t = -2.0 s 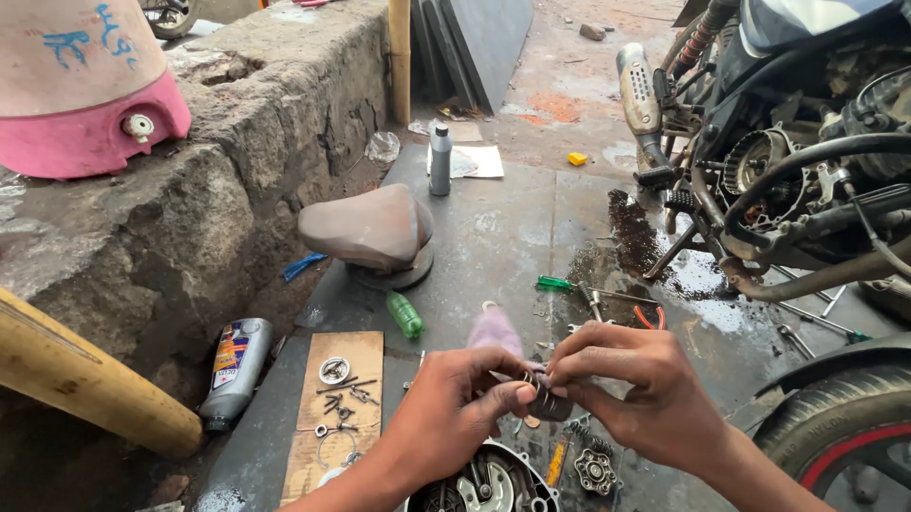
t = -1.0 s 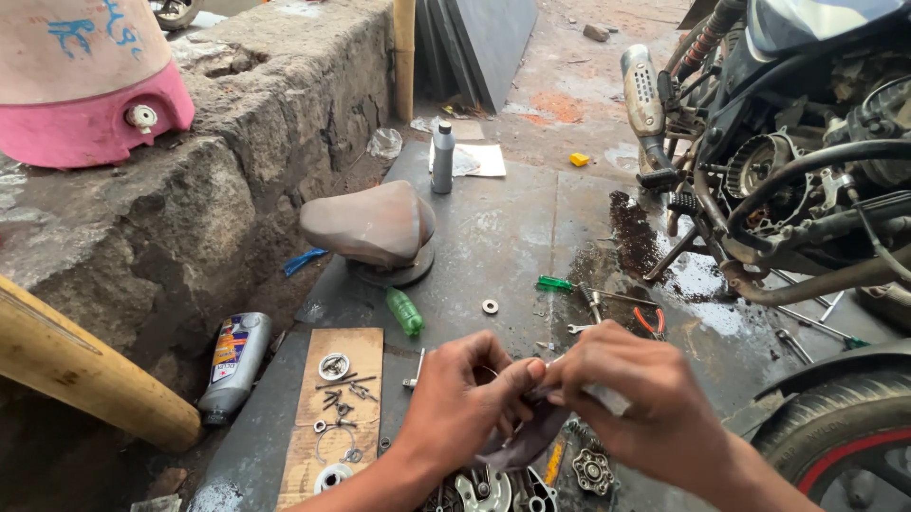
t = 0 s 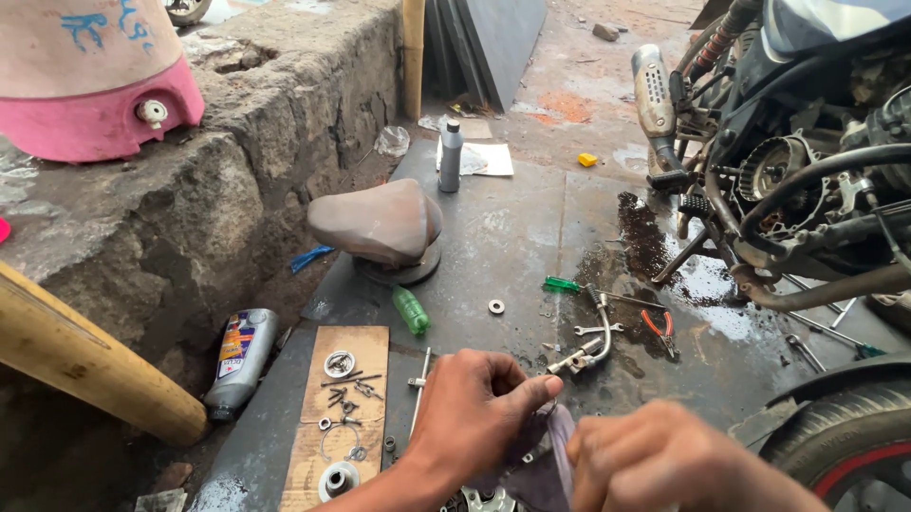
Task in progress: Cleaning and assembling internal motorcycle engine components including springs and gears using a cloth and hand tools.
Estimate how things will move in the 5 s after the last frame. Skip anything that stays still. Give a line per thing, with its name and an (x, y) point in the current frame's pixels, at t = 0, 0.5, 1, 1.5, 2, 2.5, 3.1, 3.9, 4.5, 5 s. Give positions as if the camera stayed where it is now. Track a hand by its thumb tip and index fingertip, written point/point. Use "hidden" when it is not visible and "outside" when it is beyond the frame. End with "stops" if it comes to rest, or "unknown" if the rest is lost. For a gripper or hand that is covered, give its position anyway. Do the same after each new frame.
purple cloth rag: (548, 462) (544, 420) (555, 413) (565, 406) (573, 401) (549, 463) (573, 424) (535, 431) (578, 438) (712, 362)
small metal coil spring: (541, 405) (509, 345) (453, 304) (394, 279) (533, 382) (559, 403) (556, 396) (515, 367) hidden hidden
left hand: (554, 381)/(529, 399) (513, 319)/(505, 354) (454, 281)/(456, 306) (393, 267)/(395, 278) (519, 391)/(536, 359) (544, 407)/(553, 388) (539, 404)/(562, 373) (518, 344)/(514, 363) (422, 291)/(418, 314) (406, 286)/(396, 309)

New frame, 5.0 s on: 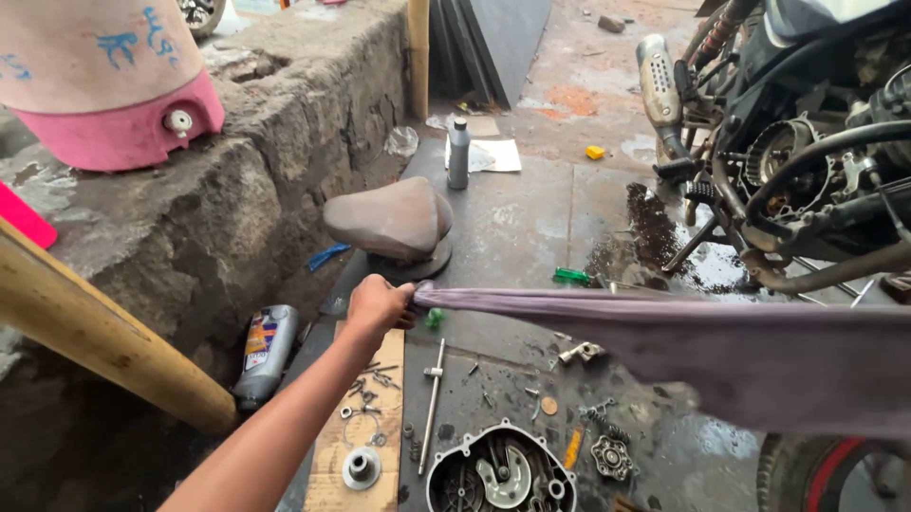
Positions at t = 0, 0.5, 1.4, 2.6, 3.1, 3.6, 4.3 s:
purple cloth rag: (712, 348) (725, 408) (674, 414) (721, 406) (768, 468) (741, 375) (774, 356)
left hand: (414, 285)/(405, 307) (470, 339)/(480, 327) (487, 357)/(502, 331) (391, 435)/(386, 411) (645, 388)/(628, 403) (619, 365)/(612, 365) (529, 386)/(535, 379)
right hand: (880, 343)/(876, 370) (589, 344)/(577, 339) (493, 366)/(491, 379) (570, 410)/(558, 391) (630, 422)/(606, 374) (682, 333)/(666, 346) (691, 311)/(700, 315)

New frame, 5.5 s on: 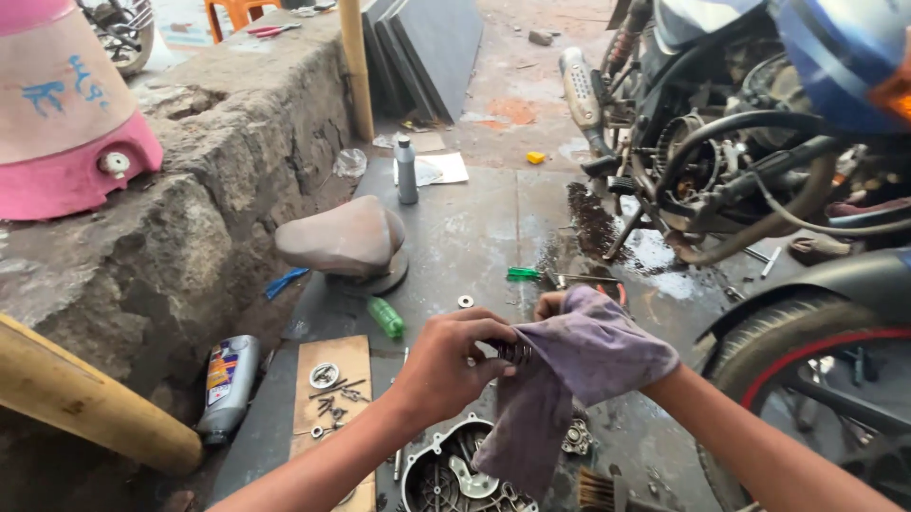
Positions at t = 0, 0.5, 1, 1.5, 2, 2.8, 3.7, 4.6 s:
purple cloth rag: (576, 363) (565, 292) (529, 358) (523, 365) (548, 386) (528, 397) (512, 442) (472, 397)
small metal coil spring: (514, 351) (486, 350) (475, 363) (474, 367) (479, 376) (483, 390) (456, 342) hidden
left hand: (510, 369)/(517, 339) (485, 375)/(480, 338) (472, 388)/(471, 353) (464, 387)/(467, 355) (472, 393)/(475, 368) (480, 406)/(484, 353) (455, 354)/(455, 328) (487, 399)/(483, 347)
right hand: (536, 341)/(542, 337) (640, 216)/(591, 234) (544, 318)/(534, 305) (510, 360)/(502, 346) (526, 354)/(516, 344) (522, 367)/(505, 342) (510, 436)/(501, 427) (490, 377)/(481, 339)

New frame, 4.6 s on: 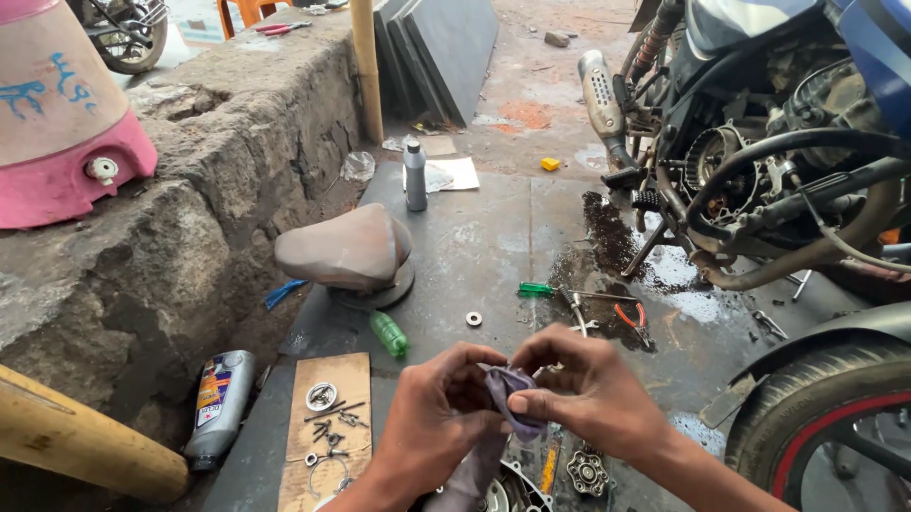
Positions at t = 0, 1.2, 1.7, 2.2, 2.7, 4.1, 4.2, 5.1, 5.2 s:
purple cloth rag: (495, 420) (532, 422) (543, 420) (515, 381) (525, 397) (512, 376) (505, 362) (521, 406) (520, 407)
left hand: (510, 422)/(507, 371) (520, 421)/(516, 358) (543, 447)/(526, 363) (523, 410)/(506, 342) (523, 404)/(515, 354) (509, 383)/(482, 330) (509, 384)/(484, 352) (519, 395)/(517, 346) (521, 396)/(527, 348)
right hand: (513, 400)/(504, 363) (528, 396)/(528, 396) (531, 367)/(531, 399) (531, 376)/(512, 368) (526, 369)/(525, 375) (525, 364)/(504, 345) (524, 351)/(502, 348) (531, 385)/(529, 395) (538, 385)/(533, 391)

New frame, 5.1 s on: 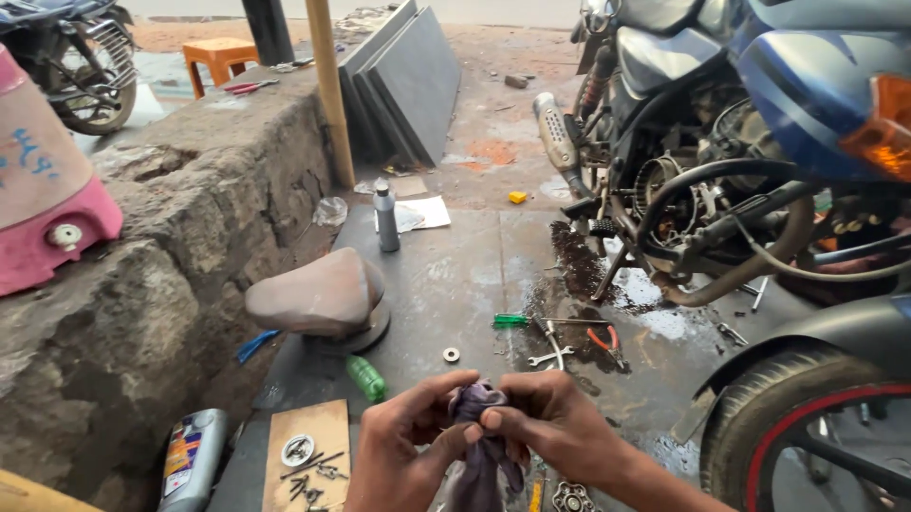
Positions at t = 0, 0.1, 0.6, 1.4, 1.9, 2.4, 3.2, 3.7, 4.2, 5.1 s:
purple cloth rag: (477, 441) (475, 443) (500, 446) (477, 434) (497, 443) (500, 437) (509, 468) (492, 435) (507, 447) (481, 432)
left hand: (474, 430)/(471, 380) (476, 431)/(480, 382) (480, 434)/(465, 413) (473, 416)/(469, 411) (511, 493)/(496, 413) (497, 471)/(490, 404) (501, 495)/(503, 422) (494, 475)/(505, 416) outside/(517, 448) (471, 426)/(495, 406)
right hand: (485, 419)/(486, 429) (491, 419)/(488, 425) (491, 407)/(485, 411) (479, 444)/(478, 389) (494, 424)/(500, 404) (499, 419)/(497, 383) (504, 422)/(501, 430) (500, 439)/(508, 404) (520, 419)/(503, 460) (512, 421)/(499, 401)

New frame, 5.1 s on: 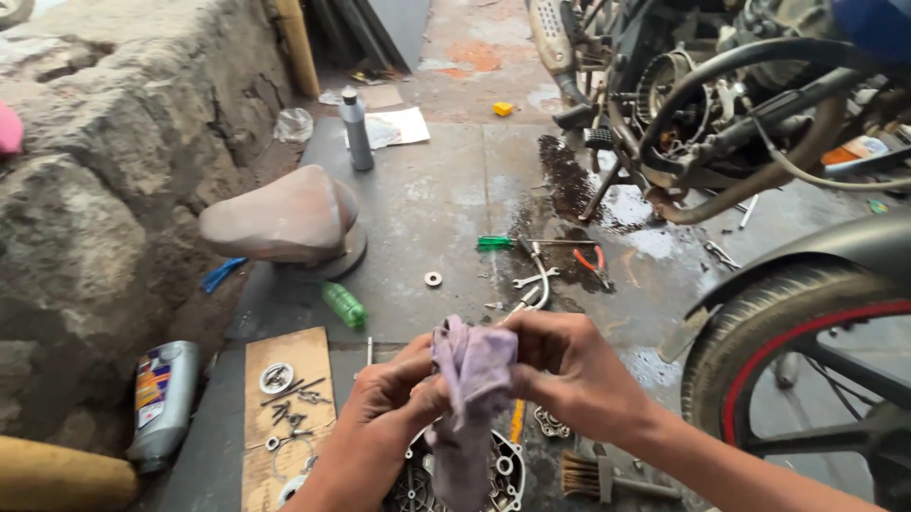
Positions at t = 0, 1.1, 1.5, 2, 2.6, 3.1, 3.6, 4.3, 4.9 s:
purple cloth rag: (468, 391) (545, 330) (494, 372) (483, 381) (453, 380) (460, 401) (461, 408) (455, 422) (536, 365)
small metal coil spring: hidden hidden hidden hidden hidden hidden (464, 383) (452, 373) (408, 344)
left hand: (457, 386)/(483, 362) (346, 381)/(352, 352) (460, 412)/(450, 377) (476, 422)/(456, 372) (445, 386)/(434, 387) (453, 385)/(453, 377) (434, 384)/(446, 365) (450, 399)/(452, 361) (409, 350)/(410, 335)
right hand: (502, 379)/(488, 356) (610, 282)/(579, 303) (512, 341)/(484, 353) (491, 367)/(476, 396) (519, 337)/(530, 332) (485, 386)/(484, 370) (489, 396)/(478, 372) (487, 378)/(478, 371) (562, 293)/(551, 294)

